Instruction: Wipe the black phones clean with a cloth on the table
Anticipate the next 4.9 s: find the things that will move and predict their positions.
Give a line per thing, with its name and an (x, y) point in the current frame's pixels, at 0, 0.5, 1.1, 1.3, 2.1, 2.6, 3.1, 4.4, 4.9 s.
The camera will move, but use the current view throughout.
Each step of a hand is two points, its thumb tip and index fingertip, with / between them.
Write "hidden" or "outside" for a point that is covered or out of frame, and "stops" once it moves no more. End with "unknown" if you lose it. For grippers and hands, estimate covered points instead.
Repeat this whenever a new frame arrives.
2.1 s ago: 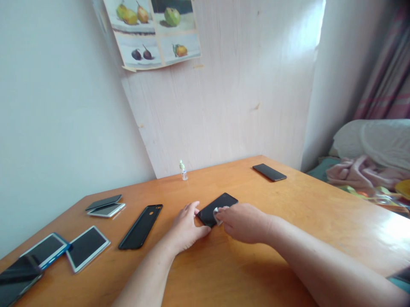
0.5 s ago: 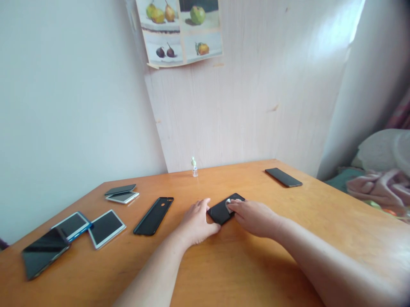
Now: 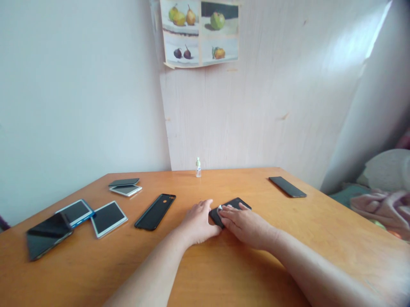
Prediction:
small white cloth: (220, 211) (213, 214) (229, 200) (224, 204) (219, 211) (217, 220) (220, 221) (229, 201) (227, 206)
right hand: (227, 221)/(218, 216) (221, 220)/(212, 216) (230, 208)/(226, 203) (227, 214)/(222, 207) (225, 221)/(219, 214) (225, 231)/(217, 220) (228, 233)/(219, 223) (230, 209)/(227, 202) (230, 216)/(225, 209)

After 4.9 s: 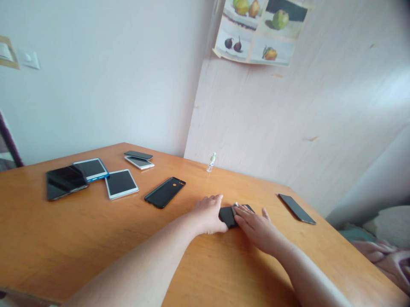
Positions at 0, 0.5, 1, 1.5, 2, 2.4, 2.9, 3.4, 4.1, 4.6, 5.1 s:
black smartphone: (236, 215) (237, 215) (239, 215) (238, 214) (239, 214) (237, 215) (236, 215) (237, 215) (235, 213) (240, 210) (243, 210)
small white cloth: (236, 207) (231, 213) (234, 219) (231, 225) (230, 224) (242, 216) (245, 211) (255, 211) (250, 209) (255, 205) (261, 198)
left hand: (227, 229)/(223, 199) (228, 228)/(224, 201) (229, 229)/(224, 206) (228, 229)/(225, 208) (228, 229)/(225, 208) (227, 229)/(225, 208) (226, 228)/(225, 208) (226, 229)/(225, 206) (226, 229)/(218, 212) (225, 224)/(226, 204) (225, 215)/(230, 202)
right hand: (238, 218)/(232, 209) (238, 224)/(229, 215) (243, 229)/(232, 220) (242, 233)/(232, 234) (242, 233)/(230, 227) (249, 228)/(240, 220) (250, 223)/(241, 214) (255, 215)/(252, 217) (252, 209)/(251, 215) (255, 205)/(253, 213) (263, 198)/(257, 198)

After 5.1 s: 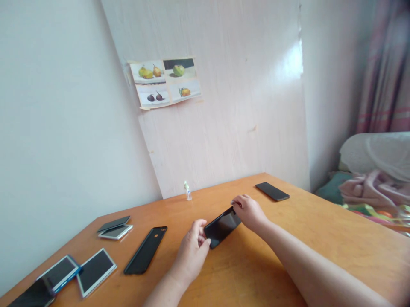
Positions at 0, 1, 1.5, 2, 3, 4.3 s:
small white cloth: (235, 204) (233, 205) (217, 219) (235, 206) (209, 228) (214, 217)
left hand: (208, 242)/(207, 226) (211, 243)/(213, 242) (212, 243)/(213, 242) (211, 242)/(211, 240) (210, 243)/(212, 241) (210, 238)/(206, 236)
right hand: (236, 203)/(233, 205) (233, 206)/(230, 210) (221, 220)/(216, 224) (235, 206)/(234, 214) (216, 228)/(209, 231) (220, 228)/(212, 224)

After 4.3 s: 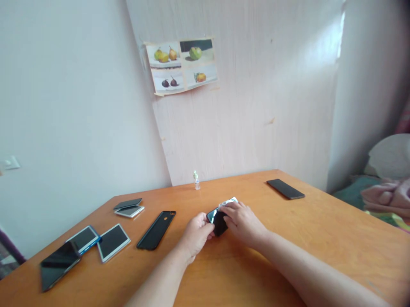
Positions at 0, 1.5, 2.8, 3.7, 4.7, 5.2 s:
small white cloth: (222, 207) (234, 228) (223, 203) (208, 211) (216, 209) (225, 209)
right hand: (228, 218)/(220, 213) (236, 224)/(239, 219) (230, 218)/(219, 207) (212, 235)/(208, 212) (214, 235)/(215, 213) (217, 231)/(220, 214)

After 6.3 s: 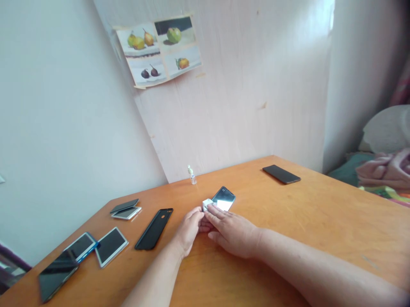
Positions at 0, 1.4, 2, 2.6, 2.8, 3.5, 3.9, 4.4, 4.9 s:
small white cloth: (208, 205) (216, 201) (227, 195) (232, 190) (234, 196) (228, 214) (225, 218) (218, 231) (228, 205)
left hand: (207, 215)/(210, 214) (209, 213)/(211, 212) (209, 215)/(212, 214) (211, 217)/(216, 215) (210, 216)/(213, 215) (216, 221)/(205, 204) (218, 225)/(209, 207) (216, 219)/(210, 215) (208, 211)/(210, 217)
right hand: (212, 236)/(205, 212) (215, 223)/(212, 207) (223, 213)/(221, 199) (233, 203)/(229, 191) (236, 207)/(231, 201) (232, 210)/(227, 212) (229, 213)/(225, 213) (221, 214)/(218, 216) (233, 194)/(232, 197)

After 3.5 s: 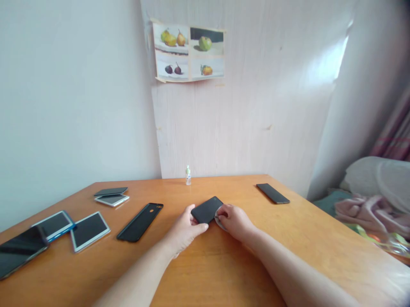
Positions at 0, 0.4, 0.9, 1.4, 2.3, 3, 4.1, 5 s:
small white cloth: (219, 221) (216, 224) (208, 236) (220, 212) (235, 199) (231, 200) (229, 212) (207, 235)
black phone case: (140, 222) (140, 222) (140, 222) (140, 222) (140, 222) (140, 222) (155, 240) (193, 277)
left hand: (207, 225)/(198, 207) (208, 230)/(202, 210) (208, 223)/(202, 219) (202, 214)/(202, 220) (207, 223)/(200, 220) (217, 225)/(204, 217) (159, 260)/(159, 262) outside/(181, 261)
right hand: (223, 218)/(218, 219) (220, 220)/(216, 220) (214, 219)/(210, 221) (228, 203)/(226, 205) (241, 195)/(239, 199) (236, 195)/(233, 200) (233, 208)/(232, 206) (213, 232)/(214, 229)

